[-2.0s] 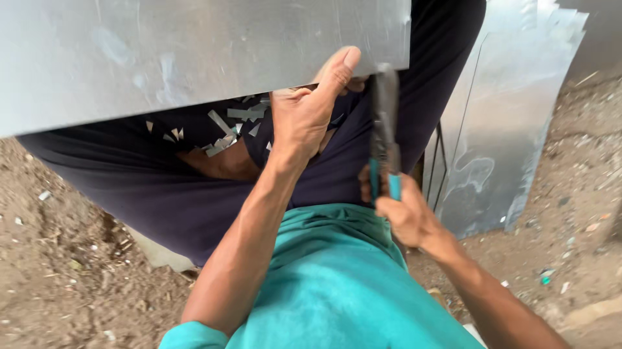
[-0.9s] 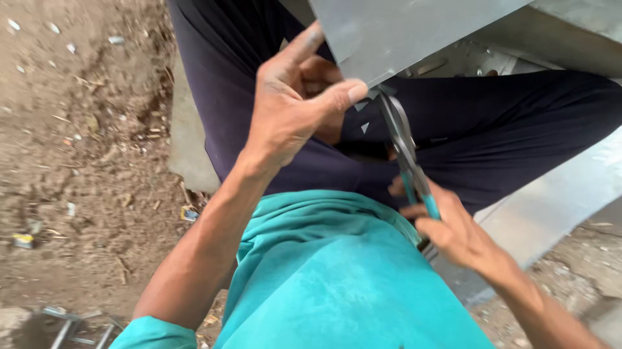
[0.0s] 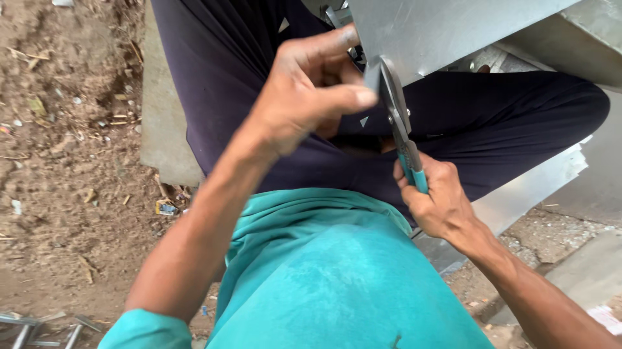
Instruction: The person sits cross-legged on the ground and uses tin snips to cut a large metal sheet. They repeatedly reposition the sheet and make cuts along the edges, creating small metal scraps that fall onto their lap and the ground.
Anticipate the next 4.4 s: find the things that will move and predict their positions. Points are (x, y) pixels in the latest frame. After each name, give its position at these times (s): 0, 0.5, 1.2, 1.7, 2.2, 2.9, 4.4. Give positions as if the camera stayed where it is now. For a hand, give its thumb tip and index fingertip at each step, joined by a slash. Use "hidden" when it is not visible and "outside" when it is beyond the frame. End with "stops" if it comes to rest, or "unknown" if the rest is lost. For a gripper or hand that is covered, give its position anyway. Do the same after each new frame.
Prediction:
tin snips with teal handles: (402, 134) (467, 164) (449, 130) (462, 162) (479, 155) (386, 112) (448, 137)
smooth silver metal sheet: (442, 27) outside outside outside outside outside (369, 33)
left hand: (382, 91)/(388, 18) (432, 24)/(408, 39) (470, 87)/(464, 75) (503, 34)/(490, 22) (349, 25)/(360, 11) (325, 50)/(316, 2) (443, 93)/(443, 78)
right hand: (411, 189)/(402, 179) (434, 209)/(422, 201) (427, 192)/(415, 165) (454, 215)/(454, 203) (436, 199)/(426, 186) (393, 178)/(379, 158) (417, 181)/(408, 169)

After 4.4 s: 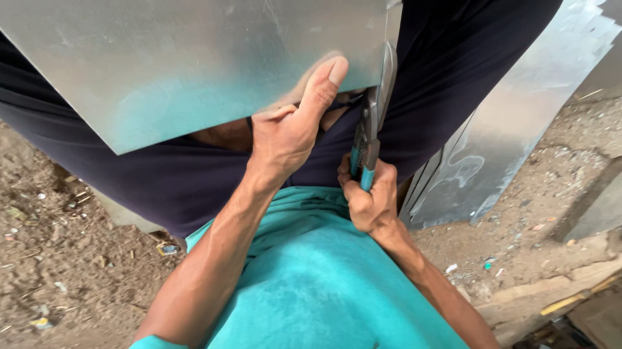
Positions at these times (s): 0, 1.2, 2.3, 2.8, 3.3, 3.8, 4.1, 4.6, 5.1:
tin snips with teal handles: (374, 121) (358, 141) (292, 83) (276, 119) (306, 119) (383, 147) (372, 147) (385, 148) (365, 136)
smooth silver metal sheet: (214, 58) (146, 31) (99, 18) (148, 26) (154, 35) outside outside outside outside
left hand: (332, 86)/(334, 63) (213, 95)/(193, 70) (105, 115)/(62, 61) (170, 95)/(140, 47) (166, 109)/(156, 67) (262, 87)/(220, 27) (290, 91)/(277, 65) (250, 118)/(262, 89) (311, 85)/(350, 85)
right hand: (352, 183)/(342, 171) (380, 202)/(383, 198) (336, 145)/(335, 140) (298, 203)/(278, 151) (332, 187)/(317, 168) (378, 207)/(366, 196) (371, 202)/(356, 195) (374, 204)/(360, 194) (354, 209)/(337, 170)

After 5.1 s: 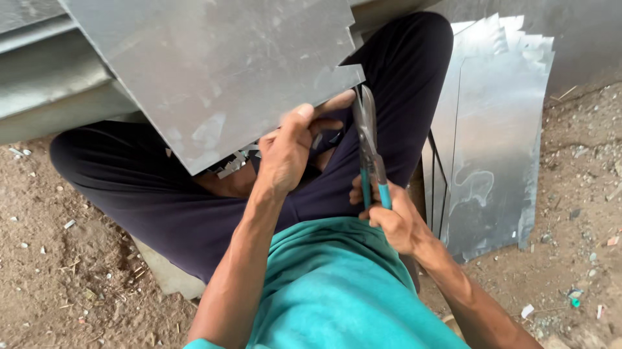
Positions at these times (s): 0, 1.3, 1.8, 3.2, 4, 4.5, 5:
tin snips with teal handles: (369, 150) (372, 153) (335, 172) (326, 182) (332, 147) (336, 144) (356, 139)
smooth silver metal sheet: (224, 63) (247, 93) (279, 79) outside outside (501, 141) (492, 141)
left hand: (304, 112)/(335, 108) (318, 115)/(327, 119) (226, 149)/(220, 137) (313, 47)/(311, 35) outside (479, 172)/(472, 169) outside
right hand: (376, 213)/(356, 185) (376, 202)/(369, 198) (368, 224)/(350, 207) (340, 221)/(337, 219) (336, 196)/(325, 198) (337, 193)/(325, 192) (356, 183)/(345, 183)

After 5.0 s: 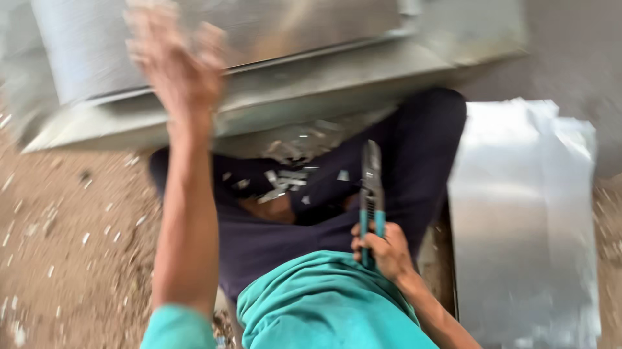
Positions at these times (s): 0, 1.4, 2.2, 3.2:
tin snips with teal handles: (371, 199) (268, 159) (396, 185) (330, 163)
speckled silver metal sheet: (233, 34) (293, 75) (301, 91) (364, 96)
left hand: (219, 23)/outside (189, 175)/(183, 185) (238, 115)/(250, 113) (248, 114)/(248, 127)
right hand: (366, 238)/(357, 237) (288, 172)/(291, 170) (408, 226)/(401, 226) (352, 197)/(352, 197)

